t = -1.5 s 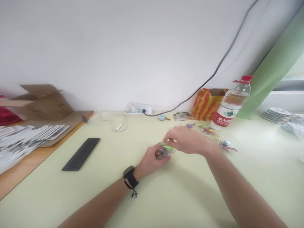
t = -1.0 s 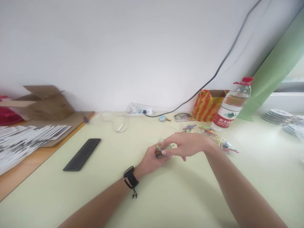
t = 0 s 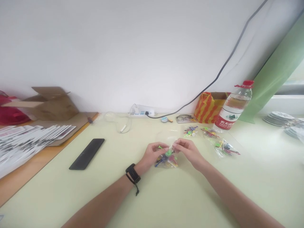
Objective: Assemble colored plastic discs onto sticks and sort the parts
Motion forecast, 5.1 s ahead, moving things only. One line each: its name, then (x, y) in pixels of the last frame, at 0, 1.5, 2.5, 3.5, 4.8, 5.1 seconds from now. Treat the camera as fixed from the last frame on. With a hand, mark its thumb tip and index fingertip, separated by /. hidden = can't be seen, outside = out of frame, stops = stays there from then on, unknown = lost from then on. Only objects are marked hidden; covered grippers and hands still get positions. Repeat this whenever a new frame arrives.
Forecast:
clear plastic parts bag: (168, 156) (171, 162) stops
green stick with disc: (168, 153) (172, 160) stops
left hand: (169, 149)/(170, 150) (165, 144)/(165, 142) (166, 146)/(164, 143) (167, 146)/(165, 144) (166, 147)/(166, 146) (164, 145)/(163, 144)
right hand: (173, 146)/(175, 150) (178, 145)/(176, 145) (178, 145)/(177, 142) (178, 143)/(178, 147) (175, 147)/(175, 151) (176, 147)/(175, 149)

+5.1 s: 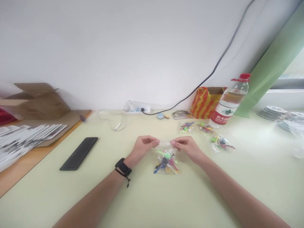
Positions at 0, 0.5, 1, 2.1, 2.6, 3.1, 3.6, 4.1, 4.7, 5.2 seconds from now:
clear plastic parts bag: (166, 159) (166, 157) (167, 156) (167, 154) (167, 154) (166, 153) (166, 153) (167, 155) (167, 162) (168, 161)
green stick with disc: (167, 156) (167, 153) (168, 153) (168, 150) (168, 150) (166, 148) (168, 148) (168, 150) (167, 156) (169, 155)
left hand: (160, 142)/(159, 141) (159, 142)/(160, 140) (159, 142)/(160, 139) (160, 143)/(159, 138) (158, 142)/(159, 141) (160, 142)/(159, 142) (159, 142)/(159, 142) (161, 144)/(161, 146) (166, 150)/(166, 154) (164, 148)/(162, 152)
right hand: (172, 143)/(171, 145) (175, 141)/(171, 140) (173, 142)/(171, 139) (174, 141)/(172, 136) (176, 141)/(173, 139) (173, 141)/(172, 141) (175, 142)/(173, 143) (174, 142)/(172, 140) (167, 151)/(168, 155) (172, 149)/(180, 153)

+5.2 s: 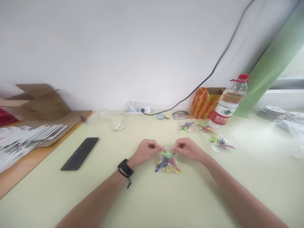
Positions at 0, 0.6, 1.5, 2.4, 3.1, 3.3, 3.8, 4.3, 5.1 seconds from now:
clear plastic parts bag: (168, 161) (168, 157) (187, 144) (198, 142) stops
left hand: (164, 148)/(162, 152) (161, 145)/(157, 149) (160, 141)/(161, 144) (169, 160)/(171, 138) (169, 159)/(180, 146) (168, 158)/(178, 145) (168, 158)/(177, 144) (167, 158)/(177, 144) (166, 157)/(172, 150)
right hand: (171, 149)/(180, 153) (173, 144)/(177, 149) (177, 150)/(174, 156) (165, 148)/(160, 139) (161, 152)/(161, 154) (161, 150)/(160, 152) (161, 152)/(160, 154) (160, 151)/(159, 153) (166, 142)/(162, 149)

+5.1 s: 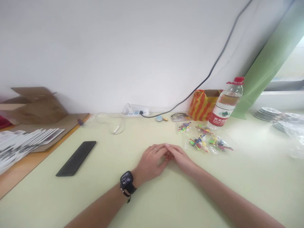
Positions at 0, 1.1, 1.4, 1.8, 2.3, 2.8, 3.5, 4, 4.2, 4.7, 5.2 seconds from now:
clear plastic parts bag: (197, 144) (197, 144) (197, 144) (197, 144) (197, 144) (196, 143) (163, 166) (167, 148) (164, 150) (166, 141) (167, 133)
yellow plastic stick: hidden hidden hidden hidden hidden hidden hidden hidden hidden (167, 140) (170, 150)
blue plastic stick: hidden hidden hidden hidden hidden hidden (165, 159) (163, 144) (159, 144) (163, 142) (164, 149)
blue plastic disc: hidden hidden hidden hidden hidden hidden (164, 158) (162, 143) (159, 144) (162, 142) (166, 151)
white stick with disc: hidden hidden hidden hidden hidden hidden hidden hidden (167, 147) (169, 141) (178, 149)
green stick with disc: hidden hidden hidden hidden hidden hidden (163, 165) (166, 149) (164, 152) (165, 147) (170, 149)
left hand: (165, 160)/(172, 152) (162, 157)/(162, 160) (161, 154)/(162, 158) (158, 152)/(160, 156) (161, 155)/(161, 155) (156, 143)/(160, 149) (162, 146)/(162, 145) (166, 139)/(164, 139) (164, 134)/(161, 140) (165, 135)/(160, 137) (163, 127)/(164, 125)
right hand: (166, 145)/(162, 152) (163, 150)/(163, 156) (165, 149)/(164, 155) (169, 144)/(166, 149) (164, 150)/(165, 156) (190, 138)/(192, 139) (168, 146)/(168, 147) (165, 139)/(168, 139) (167, 137)/(171, 138) (167, 131)/(166, 129) (168, 120)/(166, 118)

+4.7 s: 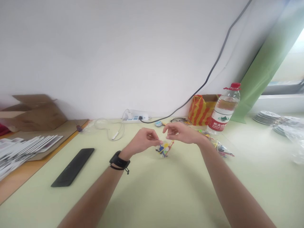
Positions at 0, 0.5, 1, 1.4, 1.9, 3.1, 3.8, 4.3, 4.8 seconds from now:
clear plastic parts bag: (164, 149) (165, 140) (140, 139) (144, 138) (144, 138) (150, 136) (150, 138) (151, 130) hidden
yellow plastic stick: (166, 147) (169, 158) (169, 158) (164, 145) hidden (167, 130) (170, 127) (174, 120) (165, 127)
yellow plastic disc: (166, 145) (166, 151) (166, 151) (164, 145) hidden (170, 132) hidden hidden hidden
blue plastic stick: (161, 149) (162, 158) stops
blue plastic disc: (161, 149) (165, 159) stops
red stick with disc: (171, 146) (176, 152) stops
white stick with disc: (166, 150) (175, 160) stops
green stick with disc: (164, 153) (169, 156) (175, 159) stops
left hand: (163, 142)/(159, 143) (162, 134)/(162, 131) (134, 132)/(134, 129) (147, 141)/(143, 134) (143, 136)/(142, 137) (141, 138)/(141, 140) (144, 129)/(143, 133) (136, 120)/(136, 121) (141, 125)/(142, 124)
right hand: (166, 138)/(165, 135) (167, 126)/(165, 124) (162, 146)/(161, 145) (166, 149)/(164, 147) (166, 136)/(165, 140) (163, 134)/(164, 134) (166, 131)/(165, 129) (170, 124)/(166, 124) unknown

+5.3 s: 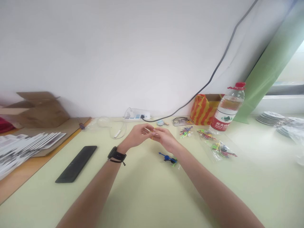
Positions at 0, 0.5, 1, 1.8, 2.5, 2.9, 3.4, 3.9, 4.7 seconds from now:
yellow plastic stick: (160, 133) (151, 140) (156, 139) (160, 150) stops
yellow plastic disc: hidden (151, 136) hidden hidden (143, 141) stops
blue plastic stick: (164, 156) (164, 156) (164, 156) (156, 136) (161, 144) stops
blue plastic disc: (167, 158) (167, 158) (167, 158) (156, 134) (149, 142) stops
black plastic stick: (171, 160) (171, 160) (171, 160) (171, 160) (172, 161) (169, 153) (154, 140) (160, 146) (157, 148)
black plastic disc: (173, 160) (173, 160) (173, 160) (173, 160) (173, 161) (167, 150) (154, 137) (147, 150) (142, 148)
red stick with disc: (180, 151) (180, 151) (180, 151) (180, 151) (180, 151) (180, 151) hidden hidden (177, 141)
left hand: (156, 133)/(156, 131) (153, 137)/(153, 137) (150, 144)/(146, 143) (157, 138)/(158, 133) (151, 145)/(151, 143) (152, 141)/(151, 137) (155, 140)/(154, 140) (149, 154)/(149, 151) (148, 145)/(149, 138)
right hand: (151, 130)/(153, 133) (150, 138)/(150, 137) (157, 143)/(154, 140) (158, 136)/(157, 135) (171, 163)/(171, 157) (164, 150)/(165, 149) (154, 140)/(155, 137) (160, 143)/(157, 141) (178, 146)/(179, 143)

